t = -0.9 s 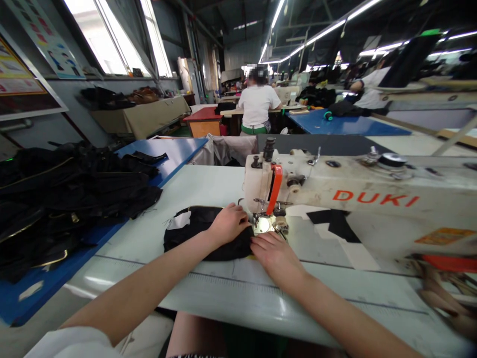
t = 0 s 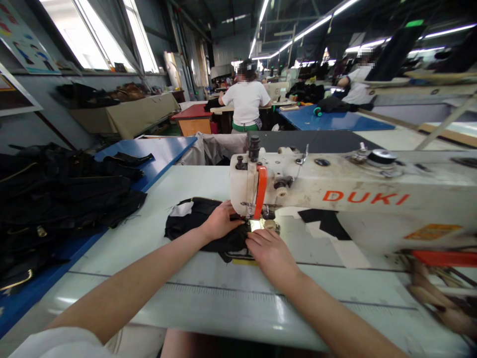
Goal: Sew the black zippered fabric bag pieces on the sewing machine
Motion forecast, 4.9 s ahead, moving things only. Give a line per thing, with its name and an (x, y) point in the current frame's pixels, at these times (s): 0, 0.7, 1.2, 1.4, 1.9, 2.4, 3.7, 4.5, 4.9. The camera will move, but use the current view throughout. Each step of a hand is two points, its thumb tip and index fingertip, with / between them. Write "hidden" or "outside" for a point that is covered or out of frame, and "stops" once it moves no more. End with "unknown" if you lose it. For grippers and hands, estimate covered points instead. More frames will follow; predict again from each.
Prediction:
left hand: (242, 221)/(246, 216) (238, 223)/(240, 223) (231, 216)/(231, 215) (238, 217)/(240, 212) (229, 210)/(230, 212) (232, 212)/(233, 215) (244, 236)/(242, 238) (246, 238)/(246, 238) (242, 247)/(250, 239)
right hand: (250, 244)/(247, 246) (251, 247)/(244, 248) (249, 250)/(245, 249) (249, 249)/(246, 249) (248, 249)/(245, 249) (249, 248)/(244, 247) (250, 261)/(241, 255) (248, 260)/(240, 256) (253, 272)/(238, 262)

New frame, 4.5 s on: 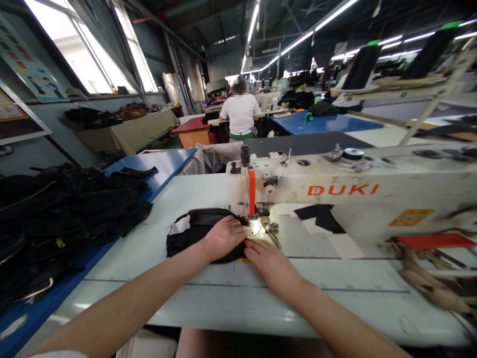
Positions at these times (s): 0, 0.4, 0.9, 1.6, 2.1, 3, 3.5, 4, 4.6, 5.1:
black zippered fabric bag piece: (206, 235) (206, 235) (206, 236) (206, 236) (206, 235) (207, 235) (208, 233) (206, 229) (176, 287) (173, 297)
left hand: (247, 237)/(247, 237) (244, 246)/(250, 238) (242, 245)/(250, 235) (242, 243)/(250, 233) (240, 242)/(249, 234) (240, 242)/(248, 239) (240, 241)/(248, 235) (240, 232)/(248, 229) (202, 264)/(215, 256) (199, 276)/(216, 260)
right hand: (250, 258)/(242, 254) (255, 268)/(240, 260) (255, 238)/(250, 237) (254, 237)/(249, 236) (255, 239)/(251, 237) (254, 250)/(249, 250) (255, 246)/(249, 245) (255, 241)/(250, 238) (245, 278)/(236, 274) (225, 269)/(228, 258)

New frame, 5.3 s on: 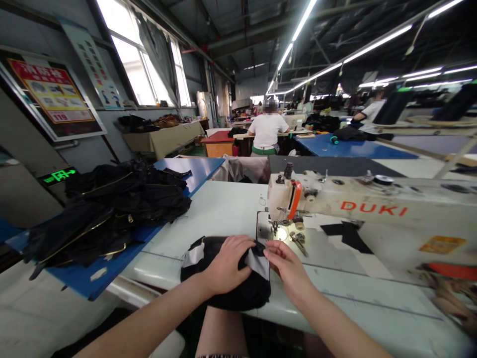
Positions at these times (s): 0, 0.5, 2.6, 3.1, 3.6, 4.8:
black zippered fabric bag piece: (225, 272) (215, 270) hidden hidden hidden hidden
black zippered fabric bag piece: hidden hidden (121, 183) (93, 145) (225, 257) (254, 315)
left hand: (246, 266)/(257, 247) (249, 246)/(254, 240) (127, 184)/(124, 185) (47, 130)/(56, 129) unknown
right hand: (264, 249)/(267, 246) (252, 256)/(252, 269) unknown

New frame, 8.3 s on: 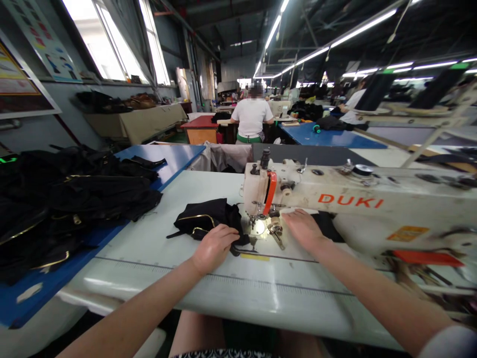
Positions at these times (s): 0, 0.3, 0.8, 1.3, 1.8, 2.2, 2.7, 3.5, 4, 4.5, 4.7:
black zippered fabric bag piece: (209, 219) (208, 219) (209, 219) (207, 219) (207, 219) (211, 219) (214, 221) (215, 219) (215, 220) (215, 217) (218, 212)
small grey fabric patch: hidden (293, 211) (294, 213) (249, 247) (248, 244) (246, 245) hidden hidden hidden hidden hidden
left hand: (233, 239)/(243, 238) (233, 238)/(243, 237) (232, 238)/(243, 237) (232, 237)/(241, 234) (232, 238)/(242, 233) (236, 238)/(246, 232) (240, 242)/(248, 241) (241, 243)/(250, 242) (241, 249)/(250, 244) (242, 244)/(250, 240) (244, 238)/(252, 235)
right hand: (291, 221)/(285, 223) (291, 216)/(286, 214) (300, 202)/(299, 201) (258, 254)/(253, 255) (265, 249)/(255, 242) (256, 253)/(251, 248) (261, 251)/(257, 254) (264, 254)/(256, 251) (261, 252)/(253, 248) (262, 246)/(254, 245) (263, 240)/(255, 239)

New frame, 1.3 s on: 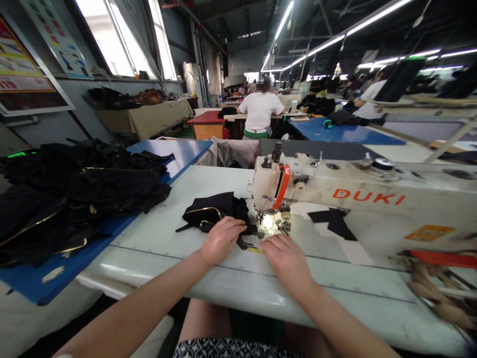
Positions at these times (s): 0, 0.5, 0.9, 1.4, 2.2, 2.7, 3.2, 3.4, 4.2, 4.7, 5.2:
black zippered fabric bag piece: (216, 213) (216, 212) (220, 212) (222, 215) (224, 213) (223, 214) (224, 211) (227, 206) (229, 202) stops
left hand: (240, 231)/(250, 228) (241, 232)/(251, 227) (244, 232)/(255, 227) (248, 236)/(257, 236) (250, 238)/(258, 237) (250, 243)/(258, 239) (250, 239)/(259, 235) (252, 233)/(260, 230) (250, 228)/(261, 227) (249, 226)/(260, 225) (251, 220)/(260, 220)
right hand: (267, 248)/(261, 249) (275, 244)/(263, 237) (265, 247)/(259, 243) (269, 246)/(266, 249) (273, 249)/(264, 246) (270, 247)/(262, 243) (270, 241)/(263, 240) (271, 235)/(263, 234) (270, 232)/(264, 231) stops

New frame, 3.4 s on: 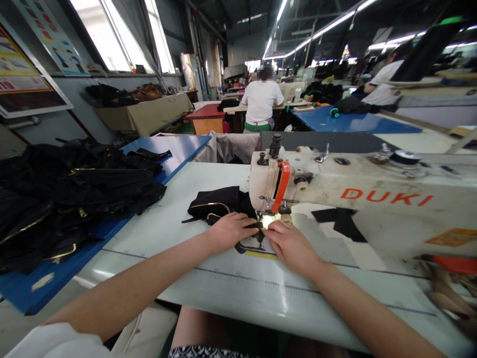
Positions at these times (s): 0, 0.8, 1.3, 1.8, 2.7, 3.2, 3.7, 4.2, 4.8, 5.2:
black zippered fabric bag piece: (222, 207) (225, 203) (225, 201) (225, 199) (204, 224) (175, 263) (174, 311) (160, 332) outside outside
small grey fabric patch: hidden hidden hidden hidden hidden (224, 265) (225, 256) (208, 268) hidden hidden
left hand: (250, 236)/(258, 232) (248, 230)/(259, 229) (247, 228)/(259, 226) (248, 221)/(258, 221) (199, 244)/(211, 233) (179, 239)/(187, 235) (128, 305)/(151, 268) (119, 312)/(142, 283) (118, 347)/(156, 320) outside/(171, 309)
right hand: (270, 238)/(262, 236) (269, 235)/(262, 233) (269, 233)/(263, 231) (271, 234)/(264, 231) (239, 249)/(234, 251) (223, 260)/(222, 235) (220, 266)/(224, 274) (225, 294)/(223, 262) outside/(169, 350) (173, 353)/(176, 328)

